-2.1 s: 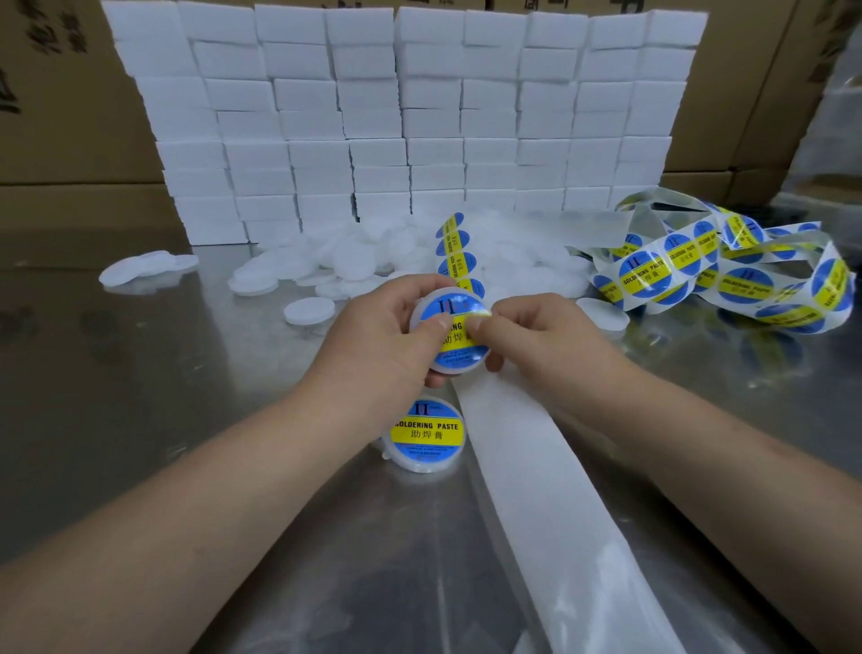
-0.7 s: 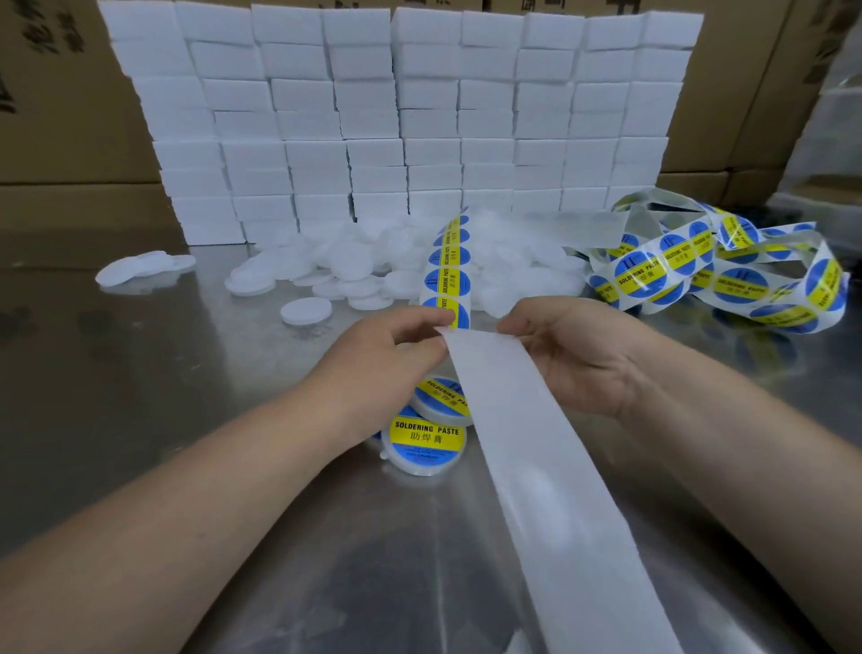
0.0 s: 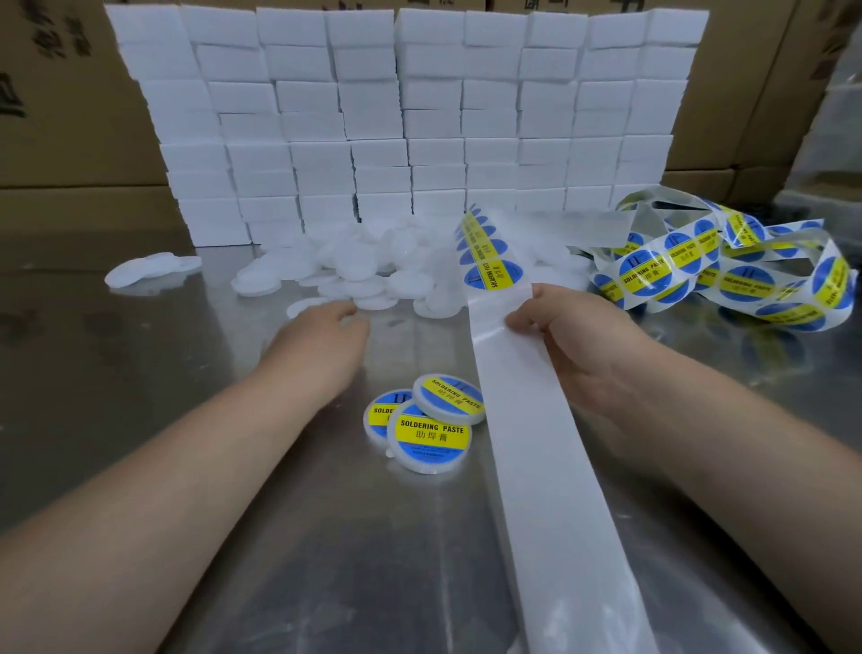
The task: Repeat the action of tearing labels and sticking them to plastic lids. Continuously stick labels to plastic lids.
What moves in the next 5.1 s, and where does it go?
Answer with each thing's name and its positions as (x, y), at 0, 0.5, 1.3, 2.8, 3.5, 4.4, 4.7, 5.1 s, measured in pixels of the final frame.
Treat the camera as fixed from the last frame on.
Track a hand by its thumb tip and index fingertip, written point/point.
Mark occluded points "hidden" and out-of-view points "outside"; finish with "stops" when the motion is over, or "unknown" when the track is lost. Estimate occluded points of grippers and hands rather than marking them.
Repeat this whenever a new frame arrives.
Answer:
long backing strip of round labels: (512, 351) (510, 357) (505, 356) (501, 365) (496, 370) (474, 415) (468, 400) (457, 401)
round white plastic lid: (307, 307) (303, 306) (359, 282) hidden hidden (439, 357) (431, 355) (425, 352)
round blue-yellow label: (493, 275) (490, 284) (480, 284) (456, 309) (476, 311) (468, 358) (461, 344) (457, 340)
round blue-yellow label: (483, 251) (480, 257) (475, 255) (460, 275) (469, 284) (456, 294) stops
left hand: (360, 317)/(375, 312) (349, 330)/(332, 310) (388, 280)/(358, 266) (487, 316)/(466, 285) (481, 310)/(478, 304) (507, 388)/(484, 330) (484, 352)/(476, 339) (459, 360)/(467, 353)
right hand: (500, 326)/(484, 304) (498, 334)/(480, 314) (490, 336)/(474, 313) (466, 312)/(460, 322) (493, 272)/(444, 323) (457, 313)/(437, 321) (461, 309)/(440, 313) (461, 313)/(438, 304)

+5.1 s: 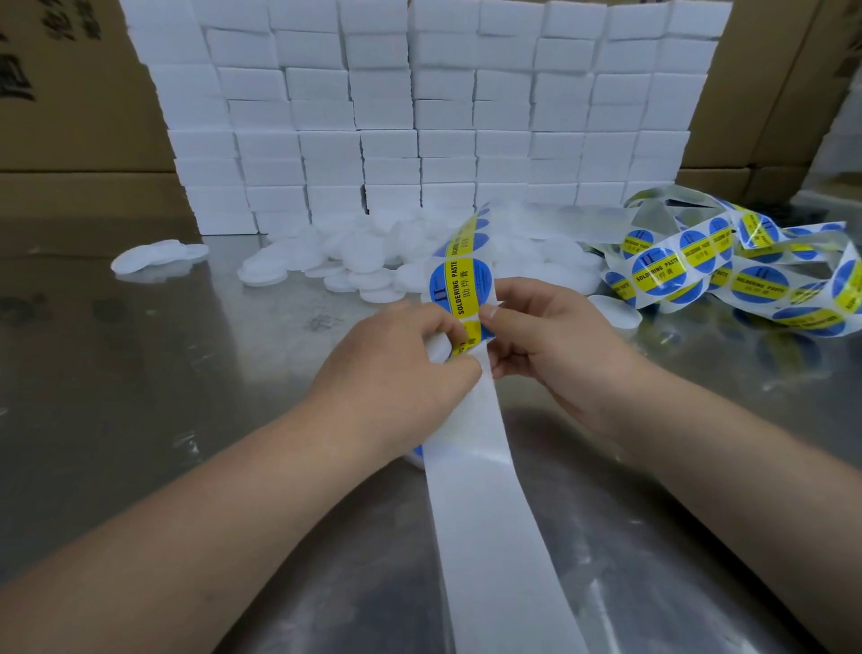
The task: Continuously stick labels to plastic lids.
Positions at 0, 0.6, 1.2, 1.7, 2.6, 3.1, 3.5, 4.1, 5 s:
long backing strip of round labels: (466, 398) (479, 386) (506, 335) (508, 371) (500, 392) stops
round white plastic lid: (438, 347) hidden hidden (394, 296) (387, 308) (408, 303) (421, 307) (429, 307) (450, 317)
round blue-yellow label: (467, 336) (456, 314) (417, 274) (460, 283) (457, 301) (437, 307) (433, 311) (433, 310) (451, 317)
round blue-yellow label: (461, 286) (435, 280) (482, 234) (479, 292) hidden hidden hidden hidden hidden
left hand: (468, 356)/(476, 349) (452, 315)/(449, 338) (390, 258)/(394, 275) (431, 269)/(418, 284) (373, 291)/(388, 264) (396, 280)/(420, 243) (423, 273)/(434, 243) (435, 286)/(441, 249) (450, 316)/(458, 258)
right hand: (471, 308)/(448, 298) (469, 352)/(457, 268) (526, 307)/(503, 207) (488, 296)/(471, 330) (479, 297)/(473, 318) (465, 328)/(447, 318) (460, 332)/(442, 327) (461, 329)/(445, 327) (473, 286)/(478, 332)

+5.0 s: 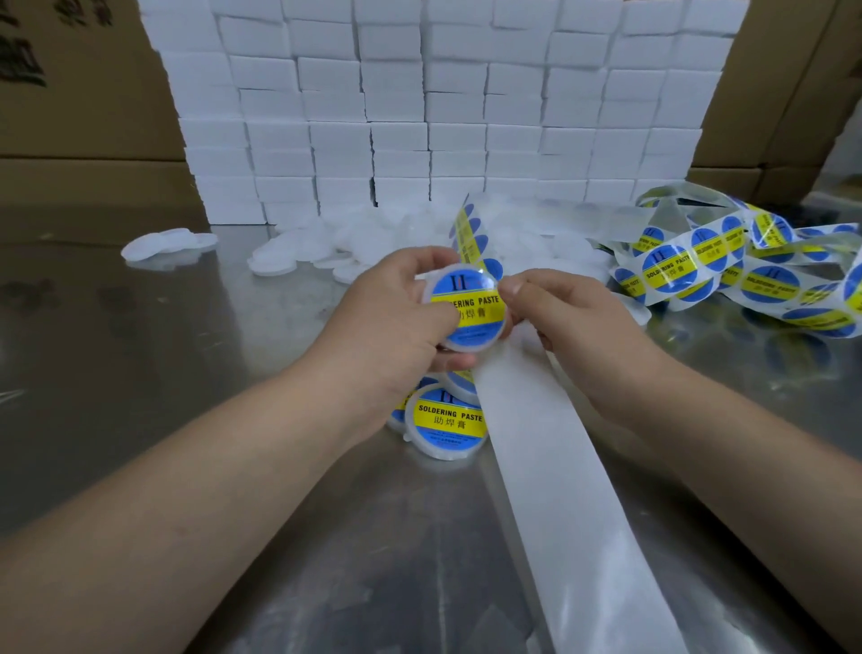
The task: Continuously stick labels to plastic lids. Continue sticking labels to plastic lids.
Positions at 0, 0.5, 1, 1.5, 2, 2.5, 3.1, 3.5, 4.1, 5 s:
long backing strip of round labels: (520, 380) (520, 380) (520, 380) (526, 356) (549, 345) (532, 371) (524, 360) (522, 357) (504, 349) (506, 348)
round white plastic lid: (465, 307) (489, 324) (450, 309) (428, 363) (406, 359) stops
round blue-yellow label: (466, 307) (490, 324) (453, 309) (431, 360) (407, 356) stops
round white plastic lid: hidden hidden hidden hidden hidden hidden (397, 237) (410, 285) (429, 300) hidden
round blue-yellow label: hidden hidden (499, 281) (497, 265) (513, 271) (510, 319) (502, 294) (492, 287) (472, 274) (406, 251)
round blue-yellow label: hidden hidden hidden (487, 241) (501, 247) (503, 282) (494, 257) (483, 257) (478, 240) (480, 257)
left hand: (463, 308)/(474, 249) (483, 307)/(511, 269) (442, 269)/(464, 266) (419, 321)/(444, 338) (385, 301)/(399, 316) (425, 275)/(425, 252) (376, 232)/(381, 223) (371, 272)/(407, 215) (449, 303)/(474, 277) (380, 241)/(385, 278)
right hand: (487, 278)/(490, 324) (475, 284)/(518, 340) (516, 255)/(493, 323) (507, 318)/(532, 267) (534, 296)/(502, 282) (511, 289)/(485, 300) (503, 293)/(494, 293) (492, 290)/(477, 291) (480, 302)/(471, 302) (515, 307)/(515, 221)

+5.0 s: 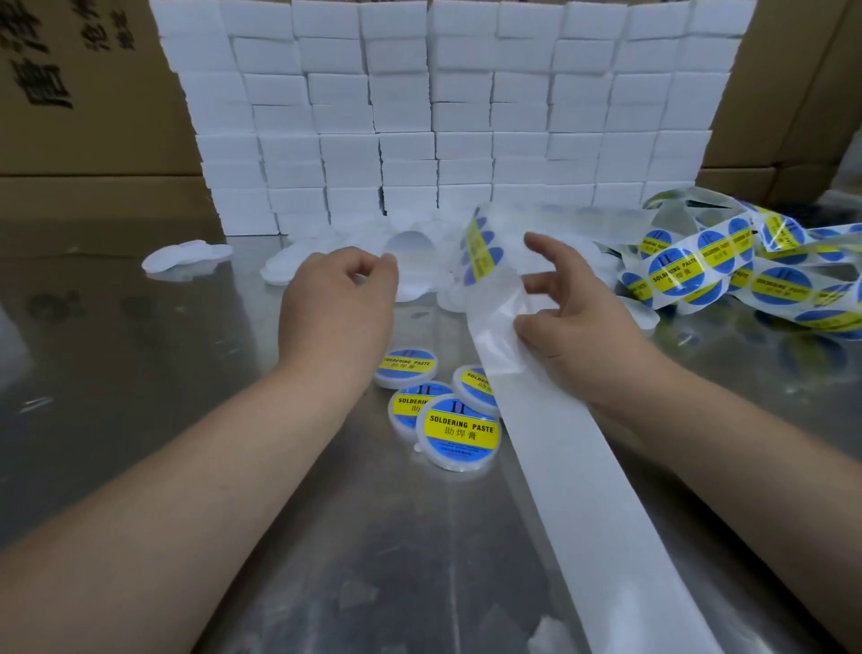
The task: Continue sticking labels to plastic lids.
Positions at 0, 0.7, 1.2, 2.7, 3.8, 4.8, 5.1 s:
long backing strip of round labels: (509, 353) (522, 397) stops
round white plastic lid: hidden (405, 301) hidden (443, 320) (459, 318) (480, 361) (444, 349)
round blue-yellow label: (411, 260) (486, 289) (483, 285) (451, 320) (464, 312) (480, 358) (447, 345)
left hand: (386, 251)/(391, 286) (471, 286)/(418, 313) (389, 235)/(387, 217) (485, 299)/(484, 265) (487, 292)/(512, 260) (472, 274)/(458, 335) (427, 278)/(417, 337)
right hand: (520, 313)/(517, 228) (512, 266)/(499, 311) (502, 287)/(499, 304) (475, 323)/(464, 337) (470, 314)/(494, 352) (459, 298)/(494, 348) (493, 287)/(489, 324)

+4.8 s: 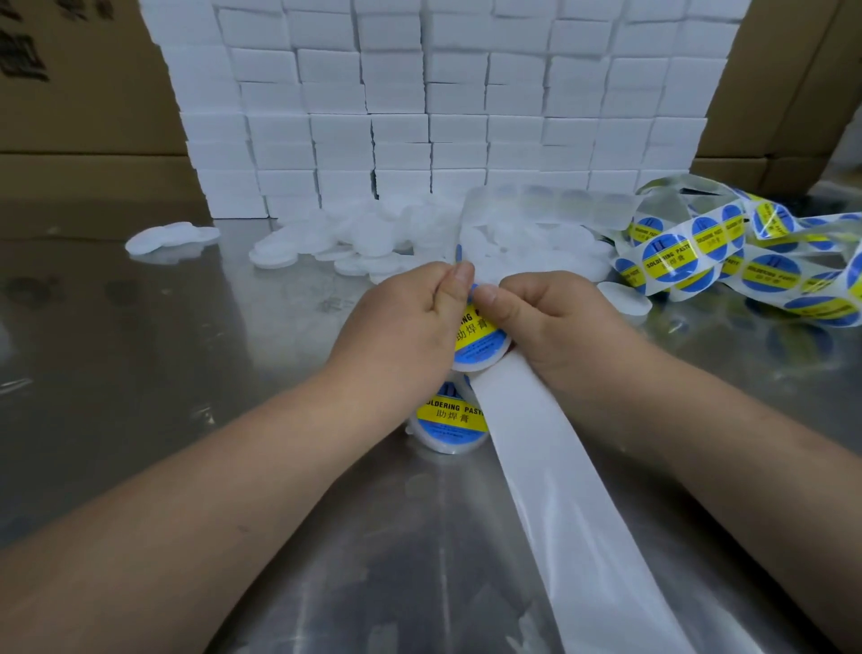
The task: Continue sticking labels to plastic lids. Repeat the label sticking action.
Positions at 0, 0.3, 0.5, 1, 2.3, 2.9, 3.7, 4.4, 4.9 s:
long backing strip of round labels: (515, 384) (515, 384) (513, 351) (522, 340) (533, 326) (518, 351) (506, 357) (505, 354) (507, 334)
round white plastic lid: (474, 336) (437, 326) (441, 347) (445, 354) stops
round blue-yellow label: (474, 334) (440, 323) (444, 344) stops
round white plastic lid: hidden hidden hidden hidden hidden (446, 259) (440, 299) (464, 330) hidden
round blue-yellow label: hidden (486, 261) (483, 256) (490, 249) (514, 260) (482, 285) (471, 281) (507, 313) (458, 260)
left hand: (467, 254)/(451, 317) (420, 259)/(410, 320) (427, 290)/(425, 333) (432, 303)/(432, 286) (440, 239)/(436, 247) (476, 254)/(479, 217) (489, 290)/(480, 265) (504, 312)/(504, 316) (430, 246)/(423, 298)
right hand: (453, 278)/(487, 331) (487, 268)/(483, 306) (502, 306)/(478, 273) (512, 323)/(484, 302) (520, 309)/(498, 271) (494, 323)/(481, 312) (479, 310)/(463, 313) (498, 293)/(492, 313) (505, 276)/(487, 265)

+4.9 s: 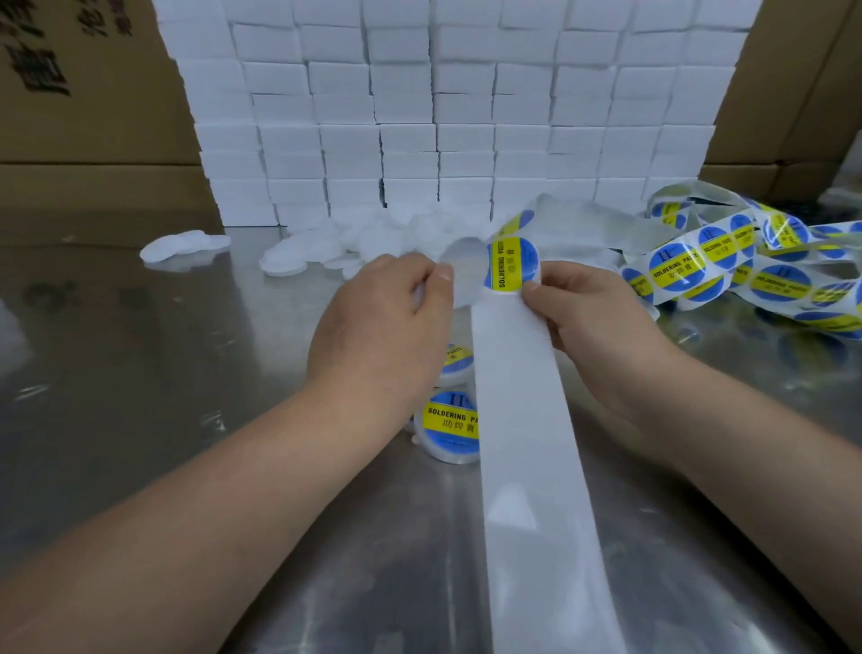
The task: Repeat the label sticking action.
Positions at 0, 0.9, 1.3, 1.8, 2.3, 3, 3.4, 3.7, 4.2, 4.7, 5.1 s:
long backing strip of round labels: (513, 344) (514, 378) stops
round white plastic lid: hidden hidden (432, 288) (413, 275) (447, 303) (452, 305) (452, 306) (453, 306) (457, 308) (463, 299) (475, 318)
round blue-yellow label: (465, 271) (491, 289) (485, 278) (461, 301) (459, 305) (460, 309) (460, 310) (459, 310) (461, 311) (466, 301) (476, 318)
left hand: (437, 258)/(430, 309) (477, 296)/(466, 288) (438, 285)/(456, 259) (413, 236)/(429, 208) (465, 264)/(476, 245) (480, 279)/(484, 246) (482, 284)/(485, 249) (480, 288)/(486, 250) (479, 288)/(497, 256) (489, 280)/(507, 244) (483, 270)/(495, 273)
right hand: (511, 285)/(493, 275) (514, 258)/(496, 297) (506, 284)/(501, 295) (481, 307)/(480, 313) (481, 305)/(476, 310) (478, 305)/(475, 319) (478, 305)/(477, 321) (477, 304)/(476, 321) (474, 306)/(475, 324) (470, 300)/(491, 337) (513, 265)/(487, 310)

